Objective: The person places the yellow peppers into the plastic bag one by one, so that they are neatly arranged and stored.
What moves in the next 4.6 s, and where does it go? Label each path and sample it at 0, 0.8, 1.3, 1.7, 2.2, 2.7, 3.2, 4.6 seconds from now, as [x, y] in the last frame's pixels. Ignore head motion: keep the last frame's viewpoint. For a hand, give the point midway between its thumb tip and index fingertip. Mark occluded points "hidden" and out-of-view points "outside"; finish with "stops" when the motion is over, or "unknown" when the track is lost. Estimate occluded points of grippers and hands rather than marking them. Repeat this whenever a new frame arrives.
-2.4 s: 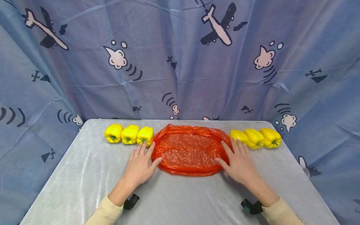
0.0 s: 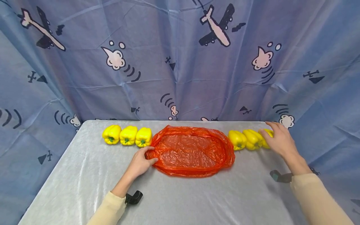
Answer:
yellow bell pepper: [267, 138] [268, 138] [271, 140] [272, 140] [273, 136] [262, 130] [241, 129] [193, 134]
right hand: [269, 125] [275, 130] [275, 133] [277, 134] [279, 130] [266, 125] [245, 124] [196, 129]

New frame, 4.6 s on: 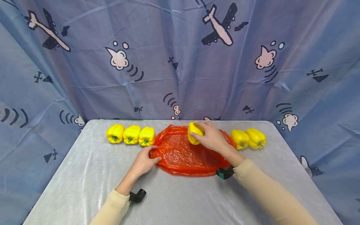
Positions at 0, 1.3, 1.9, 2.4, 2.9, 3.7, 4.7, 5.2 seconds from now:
yellow bell pepper: [196, 133] [173, 138] stops
right hand: [199, 128] [176, 132] [181, 132] [194, 130] [212, 126] [243, 122] [261, 129] [260, 132]

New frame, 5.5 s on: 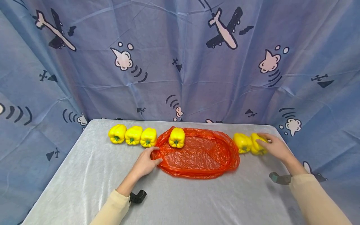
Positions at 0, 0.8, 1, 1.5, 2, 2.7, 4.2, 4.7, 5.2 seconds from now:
yellow bell pepper: [259, 144] [261, 141] [262, 140] [262, 136] [250, 132] [236, 130] [200, 136] [195, 139] [193, 138]
right hand: [262, 136] [266, 133] [268, 132] [267, 127] [254, 124] [241, 122] [203, 129] [198, 131] [197, 132]

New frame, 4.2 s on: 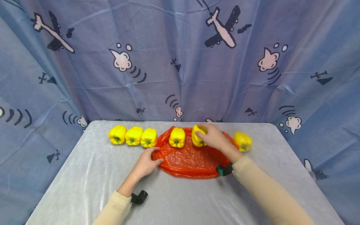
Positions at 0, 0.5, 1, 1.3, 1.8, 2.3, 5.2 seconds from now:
yellow bell pepper: [200, 136] [195, 138] stops
right hand: [203, 129] [198, 131] [197, 132] [199, 131] [210, 128] [226, 124] [249, 130]

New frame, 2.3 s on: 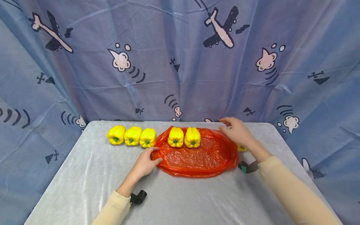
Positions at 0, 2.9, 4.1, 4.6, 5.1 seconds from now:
yellow bell pepper: [241, 146] [243, 136] [226, 131] [215, 135] [210, 138]
right hand: [225, 124] [248, 129] [230, 126] [220, 129] [214, 132]

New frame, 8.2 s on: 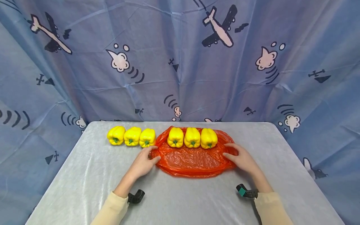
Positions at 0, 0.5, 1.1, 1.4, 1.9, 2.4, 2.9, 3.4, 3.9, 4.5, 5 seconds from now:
yellow bell pepper: [116, 136] [116, 136] [116, 136] [116, 136] [116, 136] [117, 136] [117, 136] [116, 136] [116, 135] [118, 129] [130, 130]
left hand: [165, 151] [158, 144] [139, 129] [132, 126] [125, 122] [123, 127] [124, 127] [124, 128] [121, 126] [125, 121] [136, 122]

